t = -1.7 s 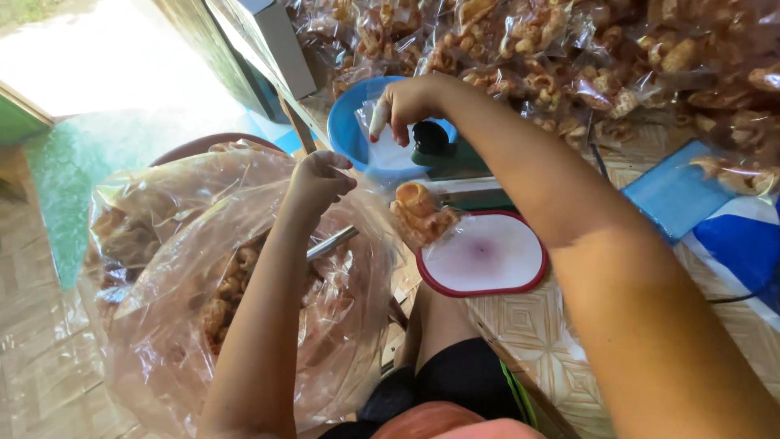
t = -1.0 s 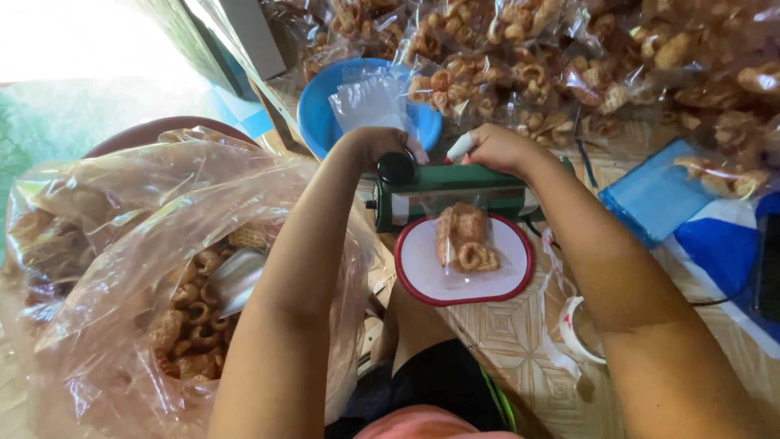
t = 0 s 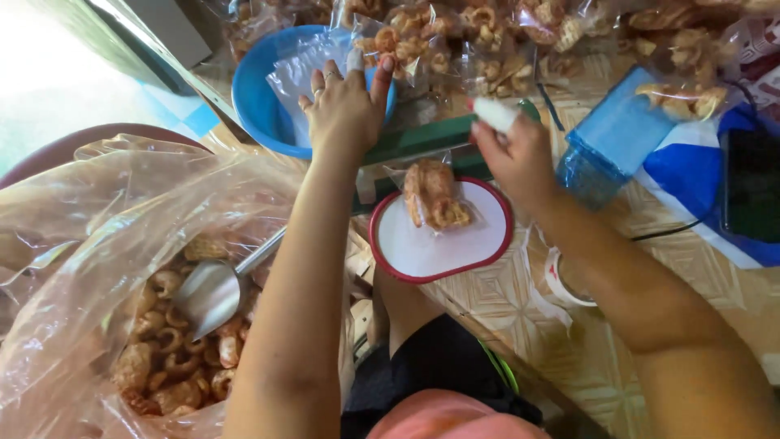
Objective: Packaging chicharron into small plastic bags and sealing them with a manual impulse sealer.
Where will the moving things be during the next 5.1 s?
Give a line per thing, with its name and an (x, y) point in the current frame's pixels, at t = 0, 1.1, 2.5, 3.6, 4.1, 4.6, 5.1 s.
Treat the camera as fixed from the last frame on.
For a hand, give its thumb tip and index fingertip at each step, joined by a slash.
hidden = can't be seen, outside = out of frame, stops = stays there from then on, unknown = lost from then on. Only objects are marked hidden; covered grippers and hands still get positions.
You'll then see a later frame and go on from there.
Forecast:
small clear chicharron bag: (435, 196) (444, 266) hidden hidden hidden hidden hidden
small clear chicharron bag: hidden hidden (163, 163) outside outside outside outside
metal scoop: (217, 290) (217, 290) (217, 290) (172, 311) (202, 311) (183, 350) (162, 305)
green impulse sealer: (439, 152) (417, 146) stops
left hand: (390, 64)/(356, 55) outside/(382, 39) (108, 180)/(104, 170) outside outside outside outside
right hand: (479, 130)/(480, 108) (471, 273)/(450, 248) (270, 319)/(253, 307) (172, 269)/(177, 264) (201, 284)/(213, 269) (225, 308)/(214, 327) (231, 286)/(189, 281)

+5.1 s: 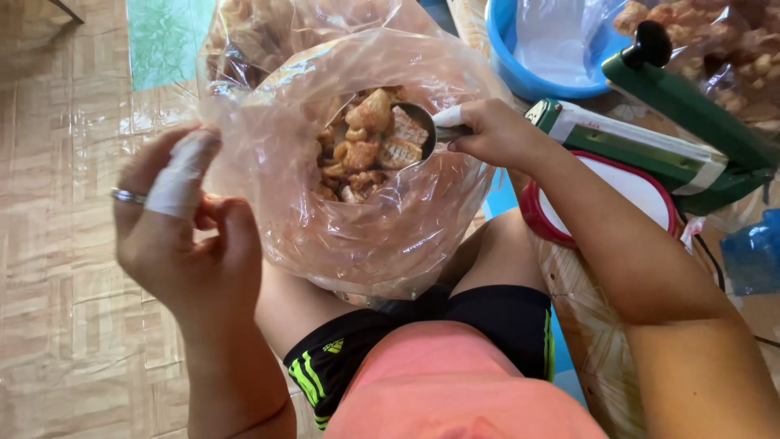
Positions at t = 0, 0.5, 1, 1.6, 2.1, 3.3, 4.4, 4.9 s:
small clear chicharron bag: (256, 152) (367, 148) (382, 155) (382, 162) (368, 149) (328, 152) (421, 132) (489, 113)
metal scoop: (408, 132) (455, 102) (446, 119) (442, 126) (437, 143) (368, 159) stops
left hand: (224, 190)/(211, 134) (393, 148)/(383, 114) (394, 156)/(394, 130) (394, 160)/(399, 138) (363, 154)/(353, 120) (304, 173)/(293, 126) (404, 132)/(422, 80) (483, 166)/(478, 107)
right hand: (460, 150)/(435, 127) (510, 129)/(504, 104) (494, 135)/(502, 116) (502, 124)/(493, 118) (489, 158)/(502, 142) (371, 152)/(383, 143) (447, 145)/(432, 130) (496, 81)/(522, 5)

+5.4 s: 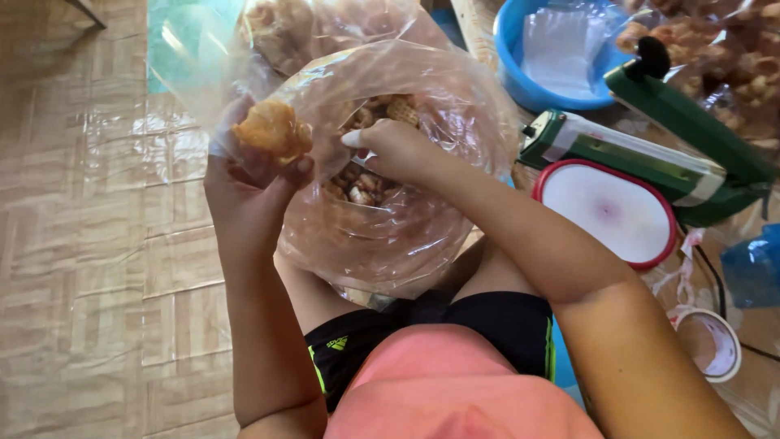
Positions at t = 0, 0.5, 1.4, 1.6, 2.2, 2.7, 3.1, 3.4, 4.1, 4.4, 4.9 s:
small clear chicharron bag: (258, 122) (234, 141) (256, 142) (255, 146) (480, 143) (619, 148) (744, 184) (685, 198) (683, 188) (626, 166) (596, 180)
left hand: (307, 169)/(251, 105) (292, 179)/(224, 126) (314, 182)/(245, 127) (316, 186)/(250, 129) (449, 188)/(447, 111) (580, 201)/(586, 129) (715, 261)/(733, 154) (696, 203)/(700, 123) (658, 124)/(686, 82) (546, 112)/(543, 82) (571, 110)/(586, 64)
right hand: (373, 162)/(347, 146) (345, 161)/(350, 152) (354, 136)/(353, 131) (369, 130)/(373, 130) (587, 70)/(637, 14) (714, 149)/(732, 95) outside (731, 205)/(771, 165) (766, 170)/outside (662, 88)/(636, 51) (642, 94)/(624, 86)

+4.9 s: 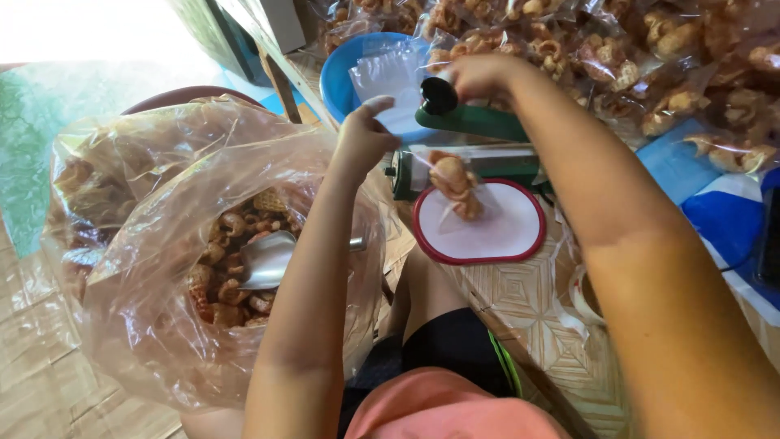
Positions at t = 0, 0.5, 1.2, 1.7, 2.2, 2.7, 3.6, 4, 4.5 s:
small clear chicharron bag: (453, 185) (492, 197) (488, 191) (491, 181) (493, 175) (471, 260) hidden hidden hidden
small clear chicharron bag: hidden hidden hidden hidden hidden hidden (382, 77) (278, 91) (224, 152)
metal scoop: (271, 260) (271, 260) (271, 260) (271, 260) (271, 260) (271, 260) (271, 260) (271, 247) (265, 212)
green impulse sealer: (475, 152) (498, 153) (499, 151) (502, 143) (501, 145) (484, 141) stops
left hand: (396, 143)/(391, 101) (446, 133)/(467, 127) (472, 81)/(450, 72) (474, 67)/(445, 76) (473, 66)/(444, 73) (468, 0)/(462, 29) (360, 81)/(368, 46) (238, 101)/(242, 81) (196, 141)/(201, 122)
right hand: (451, 106)/(437, 104) (497, 137)/(479, 129) (497, 113)/(505, 108) (516, 195)/(507, 160) (498, 179)/(489, 150) (511, 272)/(467, 256) (425, 188)/(411, 159) (324, 240)/(316, 225) (298, 186)/(298, 182)

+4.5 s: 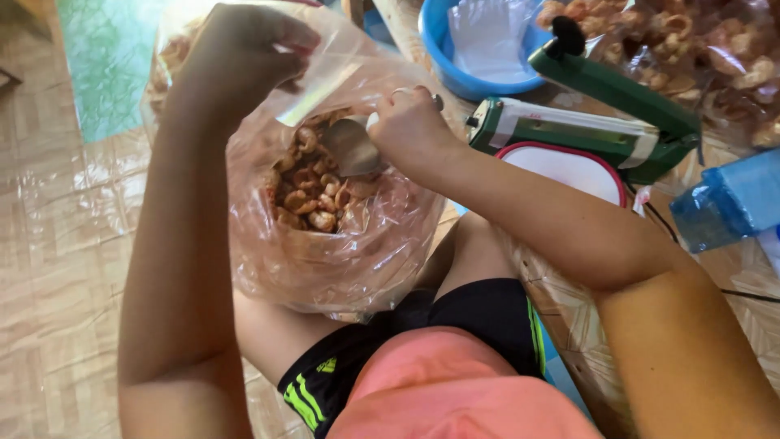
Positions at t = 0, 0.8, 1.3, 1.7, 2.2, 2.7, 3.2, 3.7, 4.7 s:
small clear chicharron bag: (331, 73) (310, 97) (303, 104) (303, 105) (293, 117) (251, 105) (201, 172) (318, 171) (325, 172)
metal scoop: (353, 146) (345, 152) (328, 192) (328, 152) (299, 214) (293, 177) (370, 142) (370, 141) (341, 136)
left hand: (309, 56)/(315, 36) (235, 96)/(261, 73) (252, 116)/(267, 95) (246, 106)/(252, 89) (234, 108)/(253, 89) (182, 83)/(185, 73) (151, 192)/(153, 132) (320, 160)/(325, 137) (322, 182)/(326, 152)
right hand: (386, 127)/(386, 124) (396, 127)/(395, 126) (378, 163)/(363, 166) (377, 133)/(381, 131) (351, 210)/(330, 199) (347, 186)/(324, 171) (438, 162)/(421, 138) (442, 157)/(439, 129) (409, 92)/(415, 102)

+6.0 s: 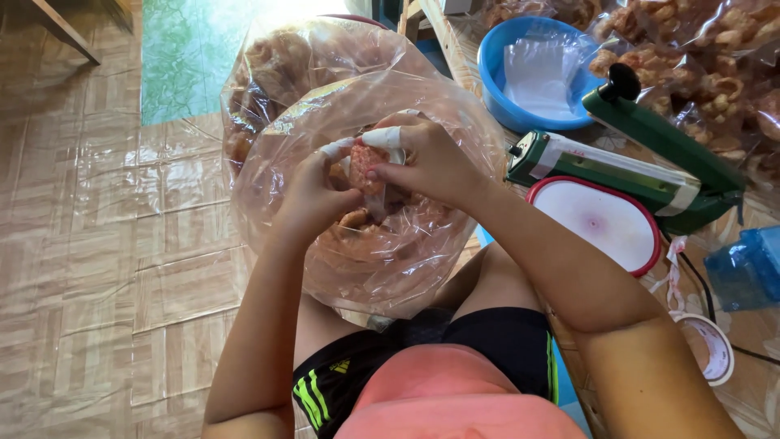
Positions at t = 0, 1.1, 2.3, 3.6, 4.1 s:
small clear chicharron bag: (369, 177) (384, 189) (397, 158) (284, 149) (302, 150)
metal scoop: hidden (420, 183) (420, 183) (375, 154) (392, 152)
left hand: (354, 199)/(352, 147) (367, 197)/(379, 151) (401, 159)/(390, 114) (315, 191)/(261, 116) (324, 190)/(270, 117)
right hand: (368, 181)/(371, 143) (384, 218)/(387, 135) (403, 97)/(389, 51) (425, 155)/(425, 150) (428, 129)/(429, 126)

